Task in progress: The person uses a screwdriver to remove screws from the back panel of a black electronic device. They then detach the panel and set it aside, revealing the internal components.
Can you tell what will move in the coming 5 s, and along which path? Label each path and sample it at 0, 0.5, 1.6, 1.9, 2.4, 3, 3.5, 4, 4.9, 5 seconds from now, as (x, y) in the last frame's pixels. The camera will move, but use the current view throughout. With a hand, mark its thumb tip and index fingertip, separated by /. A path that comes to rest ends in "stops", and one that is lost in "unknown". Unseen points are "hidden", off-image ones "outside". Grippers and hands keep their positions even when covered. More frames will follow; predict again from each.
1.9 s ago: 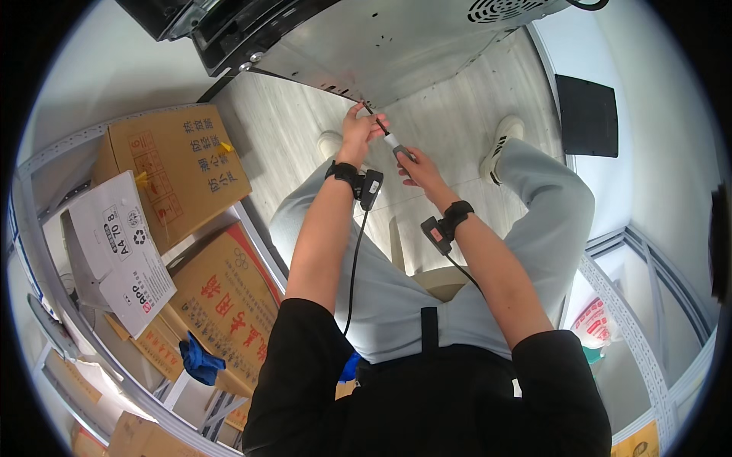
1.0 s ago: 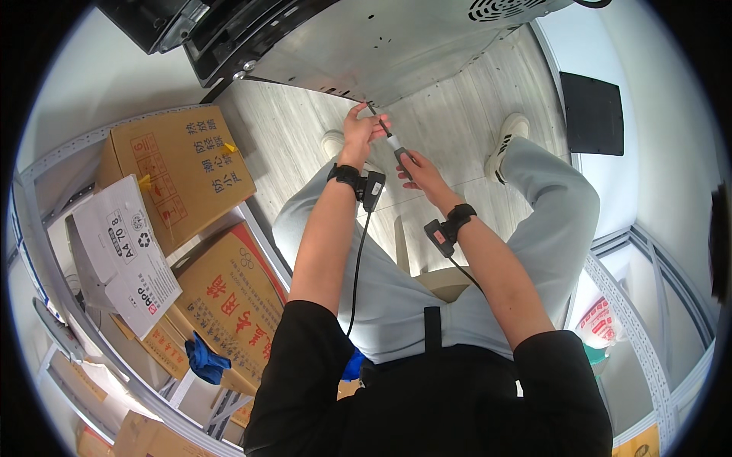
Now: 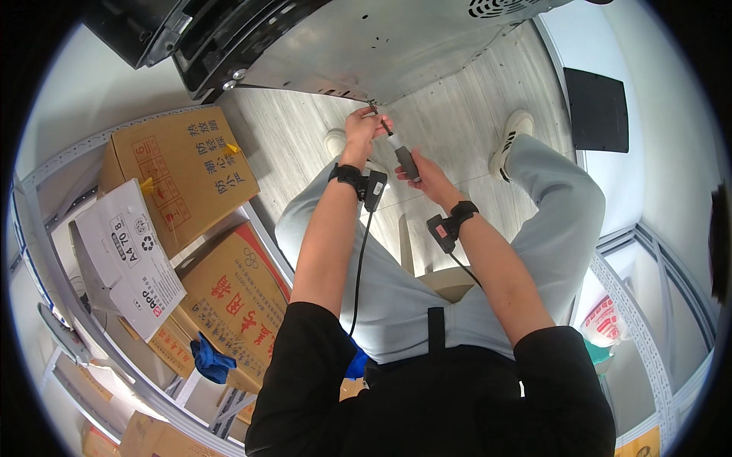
gray-handled screwdriver: (397, 144) (399, 143) (400, 141) (402, 142) (404, 141) (403, 145) (432, 161) (510, 113) (538, 93) (537, 91)
left hand: (380, 113)/(375, 110) (384, 114)/(378, 109) (384, 114)/(376, 109) (384, 111)/(378, 108) (383, 113)/(377, 109) (386, 111)/(381, 109) (397, 113)/(402, 118) (439, 122)/(432, 121) (519, 46)/(514, 35) (521, 43)/(516, 30)
right hand: (414, 148)/(401, 160) (419, 147)/(406, 155) (419, 154)/(414, 152) (420, 151)/(409, 155) (425, 150)/(417, 150) (419, 159)/(419, 152) (448, 176)/(447, 169) (529, 133)/(518, 126) (564, 118)/(547, 109) (563, 118)/(544, 110)

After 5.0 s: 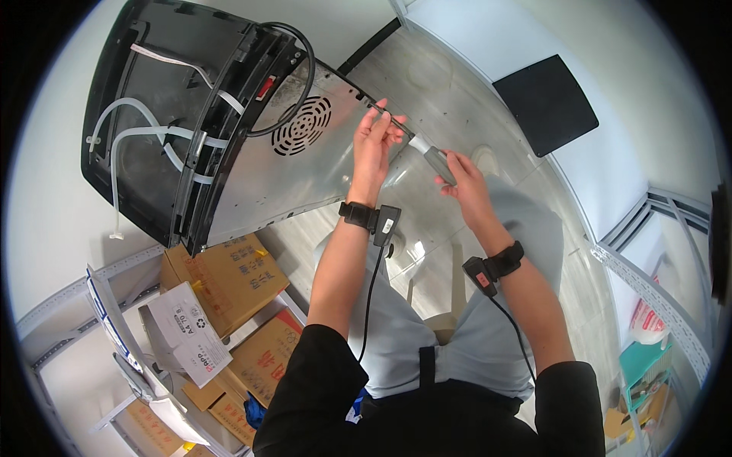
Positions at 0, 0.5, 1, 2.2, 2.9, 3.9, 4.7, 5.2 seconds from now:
gray-handled screwdriver: (421, 145) (418, 145) (418, 145) (418, 146) (418, 146) (420, 145) (430, 156) (435, 152)
left hand: (386, 115)/(385, 102) (383, 114)/(382, 102) (383, 114)/(383, 102) (383, 114)/(382, 102) (399, 120)/(397, 114) (390, 120)/(387, 106) (380, 116)/(392, 118) (389, 157)/(394, 157)
right hand: (453, 154)/(440, 155) (451, 153)/(438, 154) (450, 153)/(437, 154) (453, 154)/(437, 157) (449, 153)/(439, 158) (451, 154)/(443, 155) (450, 174)/(452, 161) (455, 166)/(455, 158)

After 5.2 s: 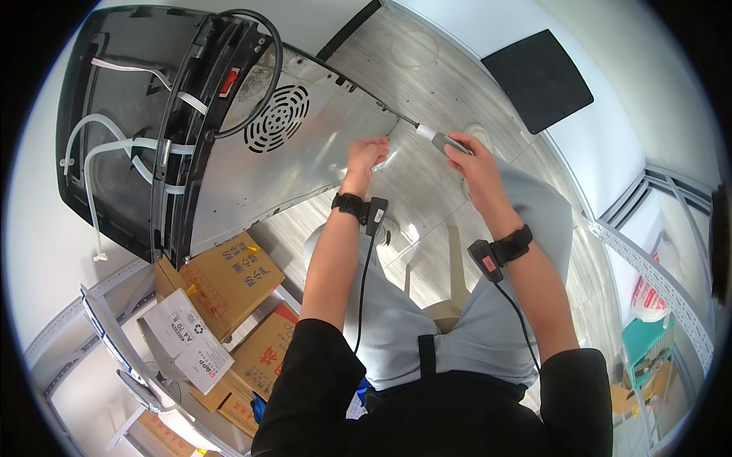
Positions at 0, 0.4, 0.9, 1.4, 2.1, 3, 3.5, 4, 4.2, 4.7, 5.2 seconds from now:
gray-handled screwdriver: (428, 134) (416, 138) (413, 135) (411, 133) (412, 133) (421, 145) (438, 135) (442, 134) (434, 142) (408, 149) (411, 144)
left hand: (379, 141)/(384, 140) (376, 108)/(379, 104) (376, 105)/(374, 98) (373, 102)/(373, 98) (383, 105)/(383, 102) (375, 105)/(383, 103) (403, 149)/(404, 150) (408, 180)/(401, 179) (400, 148)/(402, 147) (389, 118)/(389, 115) (389, 115)/(390, 112)
right hand: (449, 147)/(449, 139) (437, 148)/(435, 144) (437, 143)/(430, 144) (430, 148)/(425, 145) (433, 140)/(428, 140) (433, 161)/(439, 152) (449, 151)/(453, 145) (449, 146)/(454, 147) (440, 153)/(442, 154) (421, 160)/(416, 160) (424, 155)/(419, 154)

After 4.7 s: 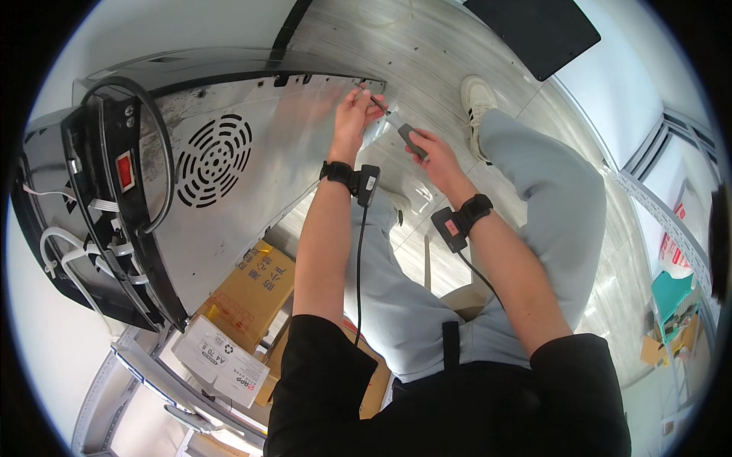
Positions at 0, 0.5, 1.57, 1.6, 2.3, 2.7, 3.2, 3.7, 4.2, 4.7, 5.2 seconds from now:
gray-handled screwdriver: (398, 123) (400, 117) (401, 111) (402, 111) (409, 118) (408, 115) (413, 113) stops
left hand: (367, 92)/(368, 88) (367, 88)/(368, 84) (372, 89)/(373, 87) (375, 89)/(375, 88) (380, 94)/(378, 89) (364, 84)/(370, 86) (353, 84)/(358, 82) stops
right hand: (414, 134)/(409, 133) (416, 127)/(412, 125) (413, 128)/(425, 114) (413, 127)/(426, 113) (433, 121)/(429, 122) (434, 120)/(429, 121) (438, 120)/(432, 121) stops

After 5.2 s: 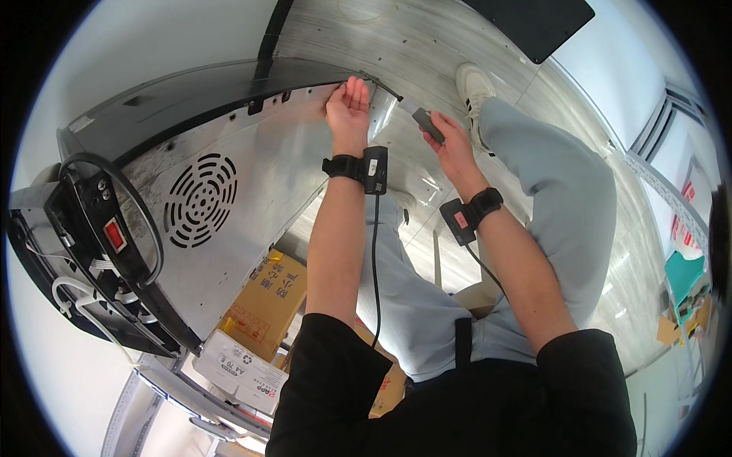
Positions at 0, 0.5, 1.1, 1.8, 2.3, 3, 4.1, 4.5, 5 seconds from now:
left hand: (341, 86)/(346, 81) (340, 86)/(345, 82) (341, 86)/(346, 82) (341, 86)/(345, 81) (370, 90)/(375, 89) (374, 93)/(378, 90) (371, 92)/(371, 90) (371, 91)/(371, 91) (382, 91)/(382, 91)

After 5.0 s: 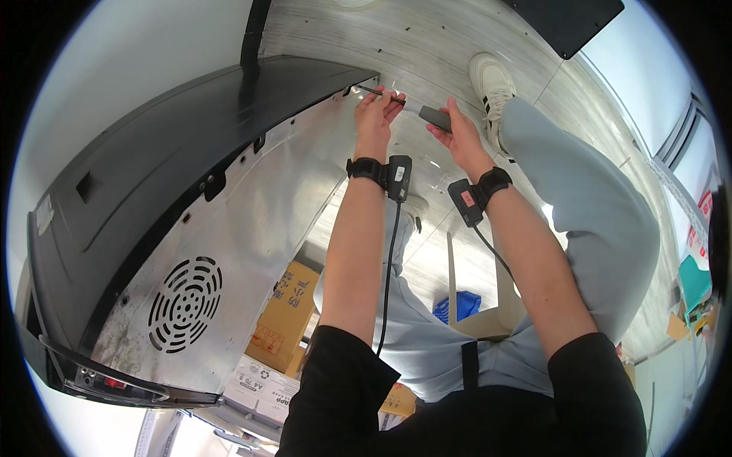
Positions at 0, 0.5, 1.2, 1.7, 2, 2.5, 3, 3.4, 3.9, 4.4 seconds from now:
left hand: (386, 90)/(385, 89) (381, 89)/(379, 86) (388, 92)/(384, 92) (383, 89)/(379, 90) (381, 91)/(376, 91) (383, 90)/(378, 90) (382, 88)/(376, 89) (378, 88)/(378, 88) (366, 87)/(371, 85) (371, 84)/(371, 81)
right hand: (444, 104)/(438, 110) (445, 106)/(438, 111) (446, 111)/(440, 118) (442, 108)/(435, 121) (441, 108)/(433, 121) (444, 110)/(435, 123) (440, 110)/(431, 124) (443, 106)/(439, 106) stops

